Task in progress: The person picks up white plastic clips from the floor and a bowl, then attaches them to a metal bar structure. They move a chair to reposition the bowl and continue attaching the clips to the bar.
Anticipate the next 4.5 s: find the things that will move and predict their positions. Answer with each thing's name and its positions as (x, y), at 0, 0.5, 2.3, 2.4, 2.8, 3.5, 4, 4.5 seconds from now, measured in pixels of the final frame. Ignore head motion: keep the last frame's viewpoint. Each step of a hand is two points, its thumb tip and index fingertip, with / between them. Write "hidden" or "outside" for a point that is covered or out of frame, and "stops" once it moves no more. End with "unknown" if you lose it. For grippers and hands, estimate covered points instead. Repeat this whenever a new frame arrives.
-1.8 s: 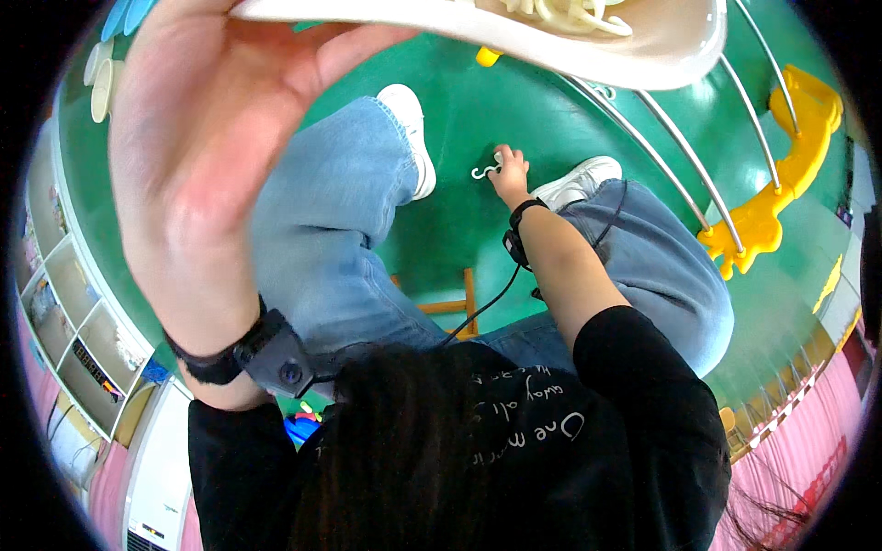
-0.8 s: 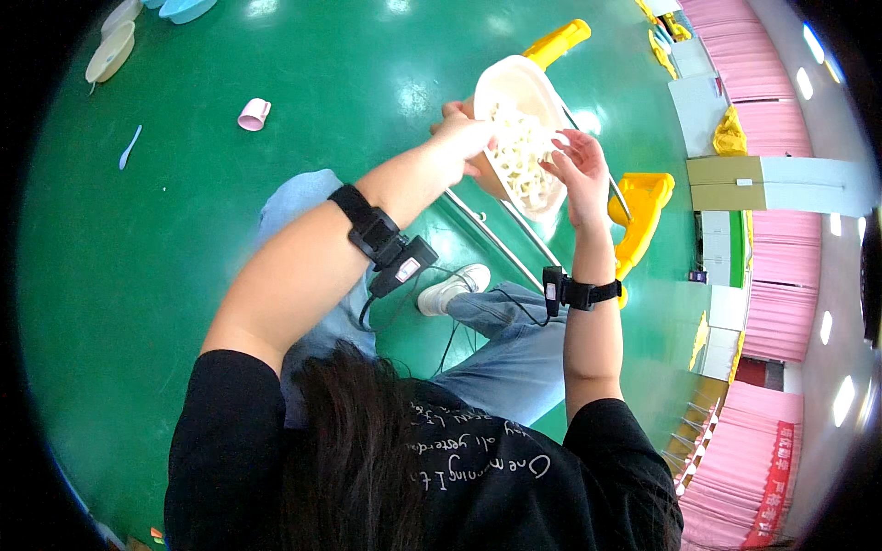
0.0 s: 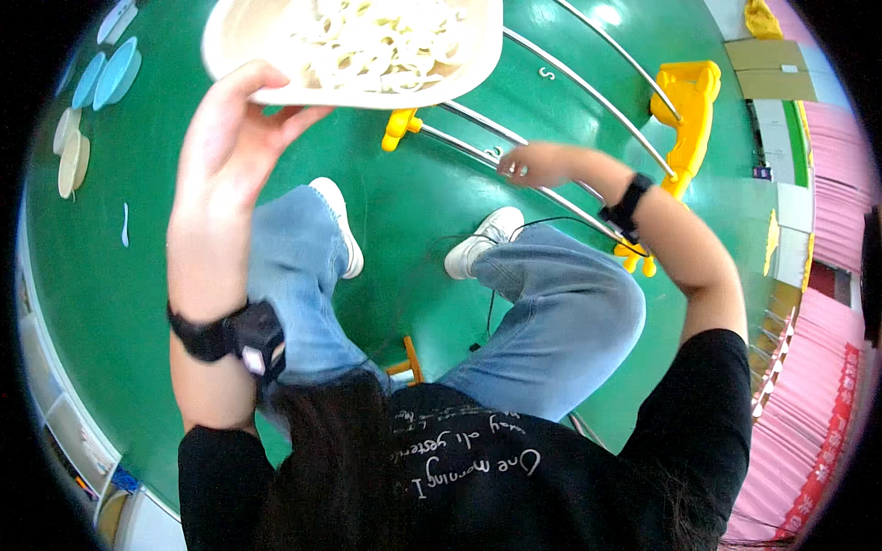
cream plastic bowl of clips: (358, 39) (361, 61) (557, 96) (543, 84) (512, 51) (477, 47) (518, 56) (536, 54)
left hand: (286, 68)/(295, 41) (272, 80)/(270, 68) (486, 98)/(485, 70) (481, 90)/(477, 64) (457, 28)/(458, 25) (438, 26)/(432, 25) (479, 41)/(474, 34) (495, 39)/(495, 32)
right hand: (515, 183)/(505, 173) (489, 165)/(491, 161) (632, 262)/(628, 256) (618, 265)/(615, 260) (573, 233)/(586, 228) (584, 208)/(593, 199) (594, 251)/(601, 250) (585, 95)/(584, 76)

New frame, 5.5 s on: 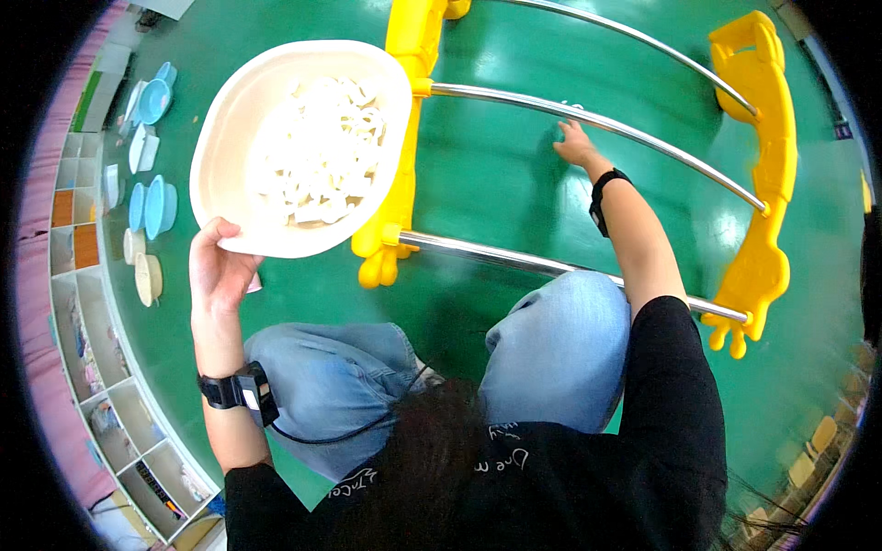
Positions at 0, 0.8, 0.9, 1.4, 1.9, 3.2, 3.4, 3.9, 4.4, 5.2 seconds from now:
cream plastic bowl of clips: (302, 149) (288, 179) (295, 175) (309, 157) (420, 131) (768, 162) hidden outside outside outside
small wooden chair: hidden hidden hidden hidden hidden (444, 518) (444, 518) (445, 528) (464, 527) (487, 526)
white plastic S-shaped clip: (572, 106) (572, 106) (575, 121) (563, 149) (596, 139) hidden hidden hidden hidden hidden
left hand: (232, 225)/(246, 193) (219, 253)/(234, 223) (222, 249)/(237, 221) (240, 225)/(254, 195) (338, 167)/(355, 145) (323, 102)/(393, 126) (282, 145)/(415, 130) (603, 475)/(614, 392) (670, 520)/(671, 497) (734, 487)/(724, 471)
right hand: (554, 145)/(559, 120) (564, 140)/(564, 130) (567, 144)/(567, 129) (566, 167)/(567, 158) (619, 157)/(610, 146) (571, 544)/(567, 543) (470, 545)/(473, 546) (422, 511)/(418, 507) (400, 504)/(399, 499) (447, 537)/(438, 534)

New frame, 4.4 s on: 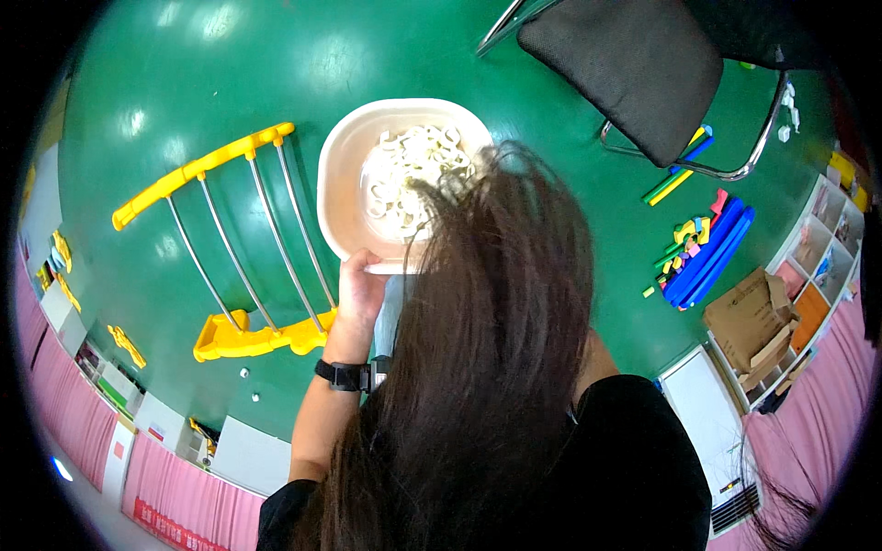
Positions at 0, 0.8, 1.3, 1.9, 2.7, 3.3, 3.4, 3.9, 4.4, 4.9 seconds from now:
cream plastic bowl of clips: (400, 183) (473, 102) (614, 37) (609, 17) stops
yellow giraffe rack with metal bars: (232, 248) (232, 248) (232, 248) (232, 248) (232, 248) (232, 248) (232, 248) (278, 258) (287, 260) (251, 283)
black chair with chrome arms: (648, 76) (648, 76) (648, 76) (672, 17) (659, 20) outside stops
small wooden chair: (544, 265) (566, 233) (552, 234) stops
left hand: (374, 262)/(377, 244) (380, 146)/(389, 133) (537, 58)/(535, 51) (530, 12)/(529, 19) (513, 62)/(491, 43) (372, 278)/(377, 273) (365, 289)/(371, 283) (343, 279)/(339, 275) (342, 244)/(340, 251) (308, 303)/(308, 308)
right hand: (542, 297)/(547, 294) (585, 262)/(592, 264) (602, 261)/(607, 254) (718, 169)/(712, 186) (732, 143)/(726, 154) (554, 85)/(559, 83) (453, 94)/(460, 90) (312, 165)/(321, 163) (391, 151)/(400, 151) (374, 194)/(384, 182)

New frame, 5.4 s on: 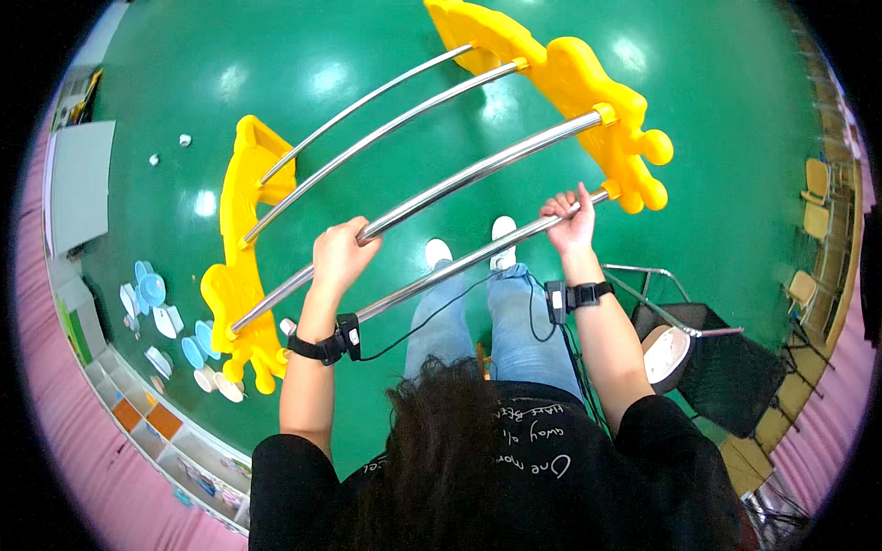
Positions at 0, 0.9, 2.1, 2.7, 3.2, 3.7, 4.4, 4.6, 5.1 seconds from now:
yellow giraffe rack with metal bars: (393, 158) (390, 152) (470, 128) (486, 99) (474, 125) (463, 98) (434, 94) (448, 97) (485, 157)
small wooden chair: (504, 379) (504, 379) (504, 379) (504, 379) (504, 379) (451, 352) (466, 413) (474, 412) (504, 422)
left hand: (376, 235)/(365, 234) (359, 289)/(321, 284) (300, 178)/(273, 163) (258, 180)/(240, 182) (358, 136)/(358, 110) (416, 31)/(407, 28) (381, 12)/outside (403, 12)/outside (433, 169)/(434, 132)
right hand: (581, 182)/(573, 197) (667, 152)/(666, 180) (693, 127)/(687, 145) (657, 92)/(635, 94) (529, 402)/(525, 406) (458, 387)/(460, 390) (454, 430)/(453, 427) (465, 439)/(466, 436) (539, 390)/(552, 393)

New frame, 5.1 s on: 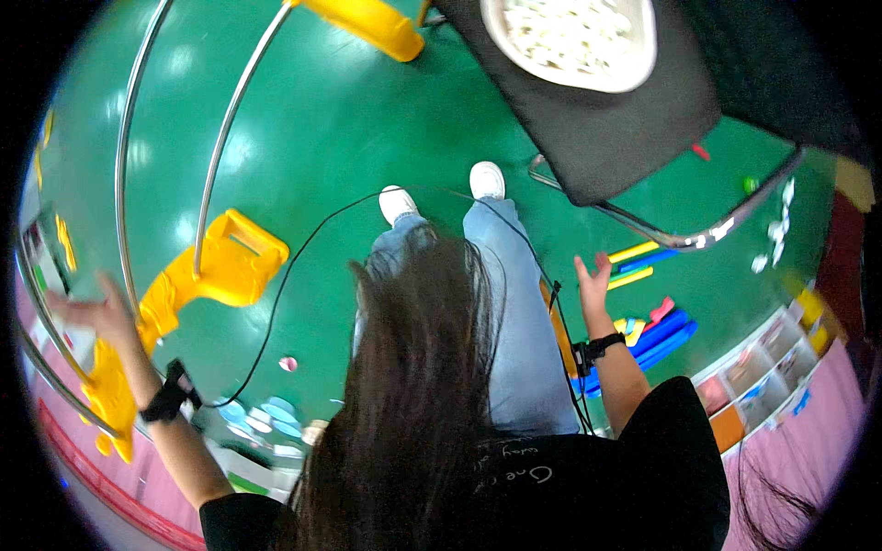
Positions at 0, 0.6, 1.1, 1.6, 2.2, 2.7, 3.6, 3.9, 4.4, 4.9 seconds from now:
yellow giraffe rack with metal bars: (131, 172) (166, 156) (127, 156) (156, 201) (167, 216) (166, 206) (179, 222) (184, 229) (177, 201) (177, 201)
black chair with chrome arms: (648, 96) (626, 50) (645, 33) (654, 32) (653, 23) (655, 43) (620, 68) (599, 224) stops
left hand: (94, 268)/(46, 295) (208, 197)/(186, 191) (226, 201)/(218, 204) (256, 217)/(255, 207) (264, 234)/(260, 221) (272, 239)/(256, 228) (276, 243)/(255, 233) (266, 238)/(247, 230) (272, 224)/(269, 211) (535, 305)/(555, 294)
right hand: (578, 261)/(602, 251) (645, 181)/(644, 171) (639, 160)/(635, 153) (644, 151)/(637, 146) (648, 145)/(641, 141) (596, 134)/(575, 130) (643, 129)/(627, 113) (636, 137)/(600, 122) (649, 171)/(642, 195) (715, 353)/(690, 349)

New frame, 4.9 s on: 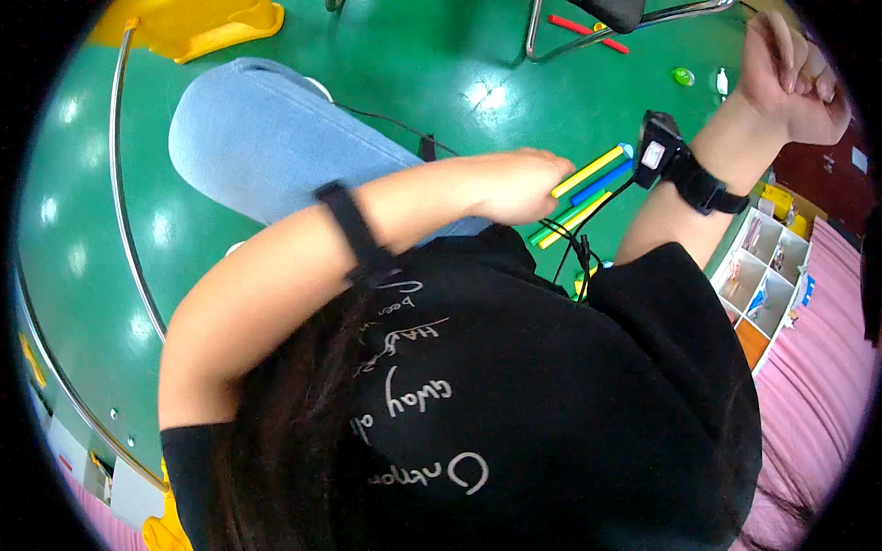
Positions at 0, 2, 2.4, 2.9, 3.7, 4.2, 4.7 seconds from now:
black chair with chrome arms: (606, 14) (606, 14) (606, 14) outside outside hidden hidden

